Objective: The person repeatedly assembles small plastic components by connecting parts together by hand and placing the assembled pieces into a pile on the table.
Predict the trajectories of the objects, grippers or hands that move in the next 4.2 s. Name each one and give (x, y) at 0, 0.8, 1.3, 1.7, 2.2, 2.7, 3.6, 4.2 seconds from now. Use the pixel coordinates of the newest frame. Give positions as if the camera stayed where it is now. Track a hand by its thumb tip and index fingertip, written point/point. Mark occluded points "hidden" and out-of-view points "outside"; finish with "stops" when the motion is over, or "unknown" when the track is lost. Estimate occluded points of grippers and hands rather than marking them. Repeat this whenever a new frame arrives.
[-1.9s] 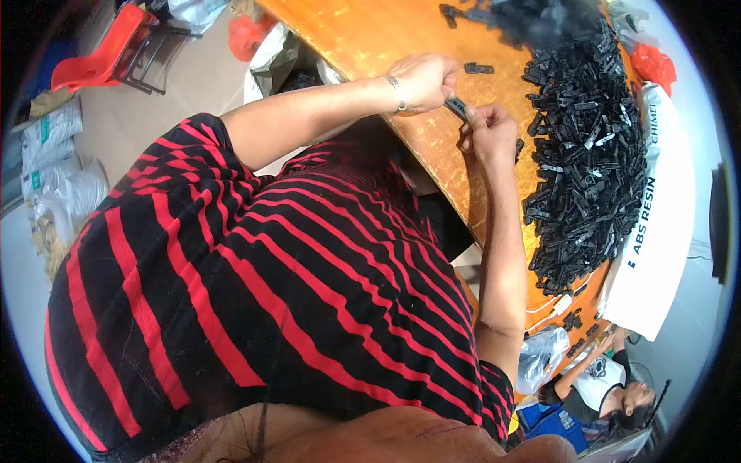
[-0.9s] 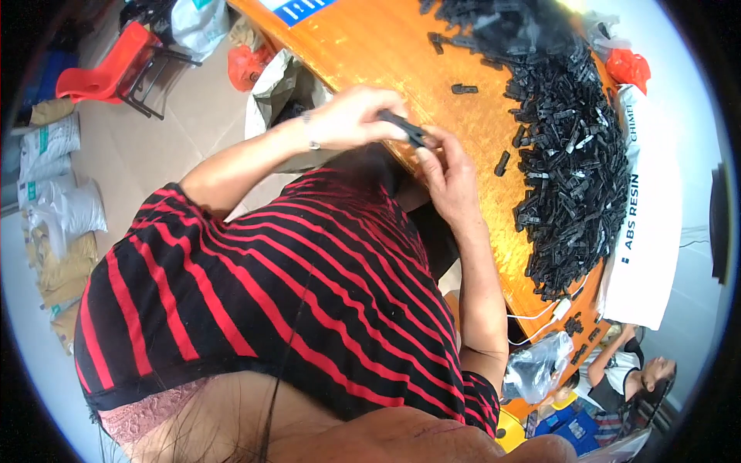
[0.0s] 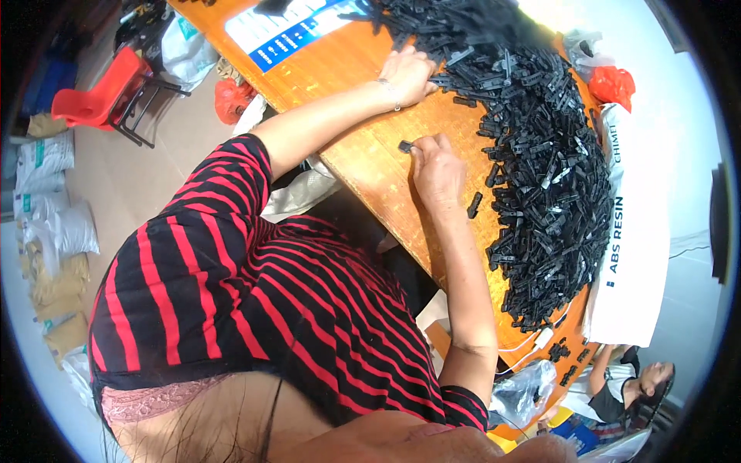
short black plastic clip: (410, 148) (402, 156) (404, 158) (408, 160) (408, 166) hidden hidden hidden
long black plastic strip: hidden (431, 133) (407, 153) (409, 157) (408, 162) hidden hidden hidden
short black plastic clip: (475, 205) (475, 205) (475, 205) (475, 205) (475, 205) (471, 211) (422, 168) (427, 172)
long black plastic strip: hidden (448, 115) (448, 115) (448, 115) (448, 115) (448, 115) (459, 131) (429, 168)
left hand: (433, 88)/(430, 76) (425, 126)/(422, 117) (404, 145)/(397, 142) (399, 147)/(389, 144) (396, 154)/(388, 145) (295, 165)/(298, 158) (438, 126)/(441, 117) (425, 157)/(420, 154)
right hand: (417, 149)/(421, 148) (441, 145)/(434, 141) (419, 155)/(420, 160) (417, 157)/(422, 165) (416, 163)/(420, 171) (479, 206)/(477, 196) (466, 143)/(466, 144) (439, 170)/(440, 174)

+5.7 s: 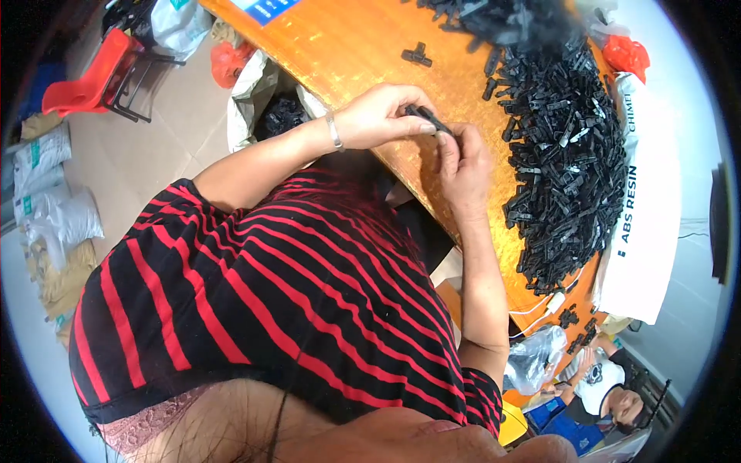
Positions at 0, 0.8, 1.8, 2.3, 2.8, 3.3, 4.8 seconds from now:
short black plastic clip: hidden (475, 94) (449, 111) (450, 115) (455, 119) (452, 118) hidden
long black plastic strip: hidden hidden (464, 101) (454, 110) (456, 115) (452, 114) hidden
left hand: (428, 127)/(429, 122) (473, 47)/(465, 38) (463, 85)/(460, 78) (452, 99)/(443, 88) (451, 100)/(438, 91) (441, 127)/(435, 112) (464, 75)/(465, 70)
right hand: (439, 134)/(444, 134) (476, 100)/(484, 100) (478, 110)/(473, 110) (464, 115)/(464, 121) (462, 113)/(467, 123) (463, 124)/(475, 123) (497, 142)/(498, 135)

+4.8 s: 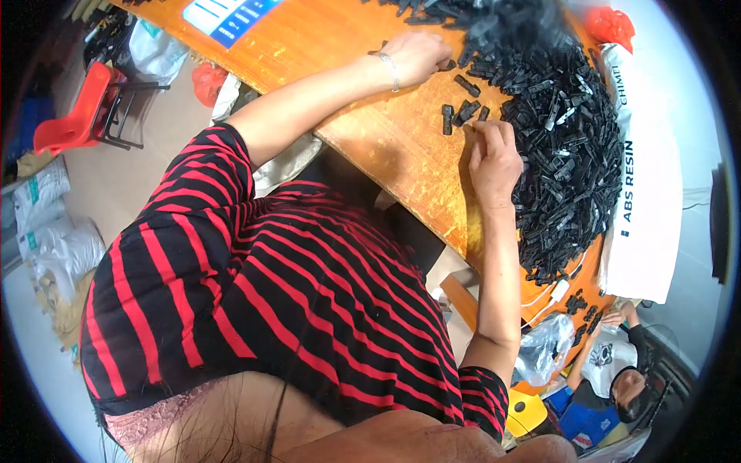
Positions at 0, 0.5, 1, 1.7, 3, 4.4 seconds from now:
short black plastic clip: (447, 119) (410, 120) (413, 125) (411, 129) (338, 135) hidden
long black plastic strip: (446, 66) (436, 90) (422, 111) (414, 125) (336, 131) hidden
left hand: (435, 67)/(436, 62) (431, 85)/(441, 71) (415, 102)/(420, 89) (403, 115)/(396, 111) (333, 143)/(335, 134) (417, 39)/(418, 37)
right hand: (476, 133)/(476, 126) (418, 133)/(426, 125) (437, 121)/(436, 124) (423, 126)/(430, 137) (354, 153)/(358, 149) (421, 77)/(423, 69)

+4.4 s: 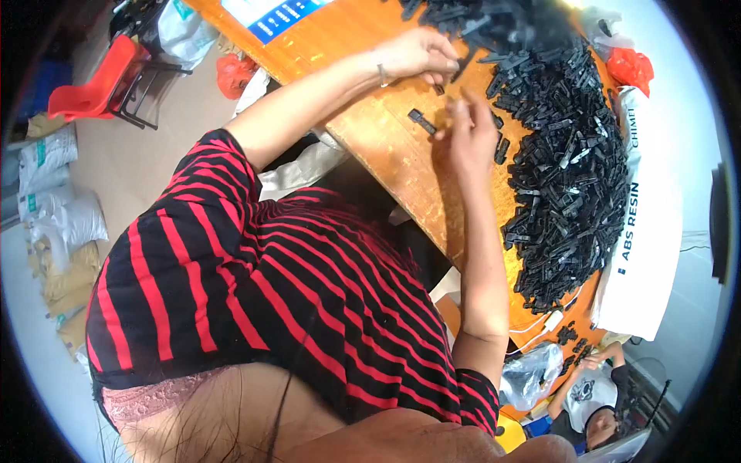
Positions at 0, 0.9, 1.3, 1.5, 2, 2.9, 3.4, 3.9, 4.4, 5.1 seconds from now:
long black plastic strip: (463, 65) (429, 120) (430, 124) (436, 121) (429, 120) hidden hidden hidden hidden hidden
short black plastic clip: (438, 86) (438, 86) (438, 86) (438, 86) (438, 86) (434, 79) (423, 99) (413, 117) stops
long black plastic strip: hidden hidden hidden hidden hidden hidden hidden (409, 62) (438, 100) (422, 115)
left hand: (452, 64)/(452, 61) (422, 108)/(415, 104) (424, 106)/(414, 102) (429, 109)/(418, 101) (423, 120)/(417, 104) (372, 39)/(369, 23) (422, 14)/outside (415, 60)/(409, 38) (433, 82)/(430, 67) (413, 103)/(405, 98)
right hand: (453, 103)/(454, 94) (434, 121)/(440, 130) (435, 122)/(444, 134) (438, 122)/(447, 132) (438, 127)/(449, 136) (433, 87)/(444, 82) (425, 106)/(434, 103) (412, 123)/(427, 118) (444, 102)/(442, 102) (430, 117)/(433, 126)

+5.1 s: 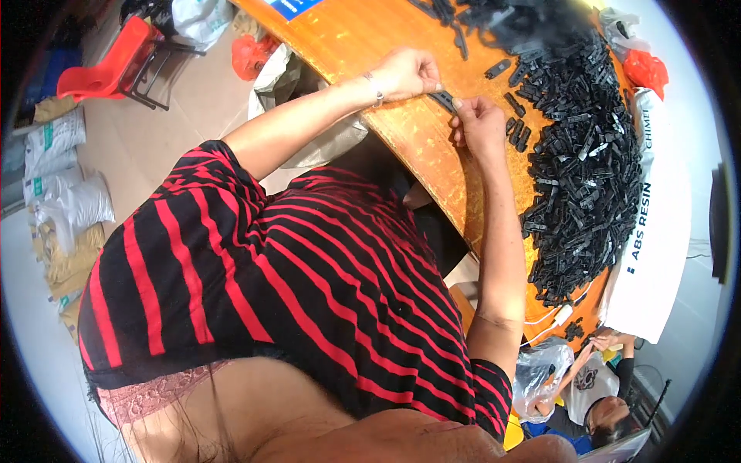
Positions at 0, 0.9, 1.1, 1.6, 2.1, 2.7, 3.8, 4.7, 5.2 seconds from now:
short black plastic clip: (443, 103) (442, 106) (444, 109) (431, 114) hidden hidden hidden hidden hidden
long black plastic strip: (447, 100) (443, 102) (445, 105) (432, 110) hidden hidden hidden hidden hidden
short black plastic clip: hidden (507, 130) (507, 130) (507, 130) (504, 134) (461, 107) (459, 113) hidden hidden
long black plastic strip: (461, 44) (461, 44) (461, 44) (461, 44) (461, 44) (475, 70) (462, 110) hidden hidden
left hand: (438, 88)/(431, 83) (436, 92)/(426, 85) (437, 94)/(431, 84) (427, 121)/(428, 104) (398, 57)/(407, 45) (462, 66)/(466, 54) (456, 96)/(448, 88) (318, 115)/(323, 102) (491, 83)/(498, 73)
right hand: (455, 102)/(457, 111) (450, 106)/(458, 118) (454, 106)/(461, 115) (437, 128)/(442, 117) (518, 136)/(516, 129) (484, 84)/(489, 83) (467, 111)/(472, 120) (428, 122)/(431, 117) (508, 98)/(518, 105)

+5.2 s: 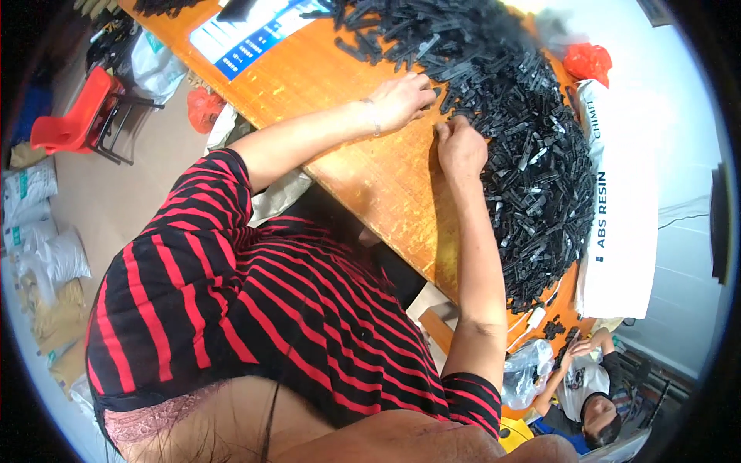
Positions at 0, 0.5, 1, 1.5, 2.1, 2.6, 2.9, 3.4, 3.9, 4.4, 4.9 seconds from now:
short black plastic clip: (441, 127) (392, 144) (394, 148) (396, 150) (398, 154) (355, 172) hidden hidden hidden hidden hidden
long black plastic strip: (433, 94) (406, 102) (405, 137) (398, 146) (399, 151) (355, 170) hidden hidden hidden hidden hidden
short black plastic clip: hidden hidden hidden hidden hidden hidden hidden (450, 166) (425, 158) (401, 151) (403, 153)
left hand: (422, 113)/(428, 102) (389, 95)/(392, 92) (397, 125)/(397, 122) (391, 136)/(383, 132) (391, 141)/(383, 129) (351, 167)/(352, 168) (256, 156)/(260, 142) (456, 115)/(480, 105) (419, 117)/(440, 104) (399, 109)/(410, 93) (413, 113)/(423, 90)
right hand: (441, 125)/(453, 129) (402, 150)/(405, 151) (416, 137)/(418, 143) (403, 146)/(409, 156) (404, 151)/(413, 159) (362, 169)/(367, 174) (411, 174)/(413, 169) (463, 173)/(458, 165) (424, 165)/(435, 160) (408, 157)/(418, 153) (420, 133)/(421, 134)

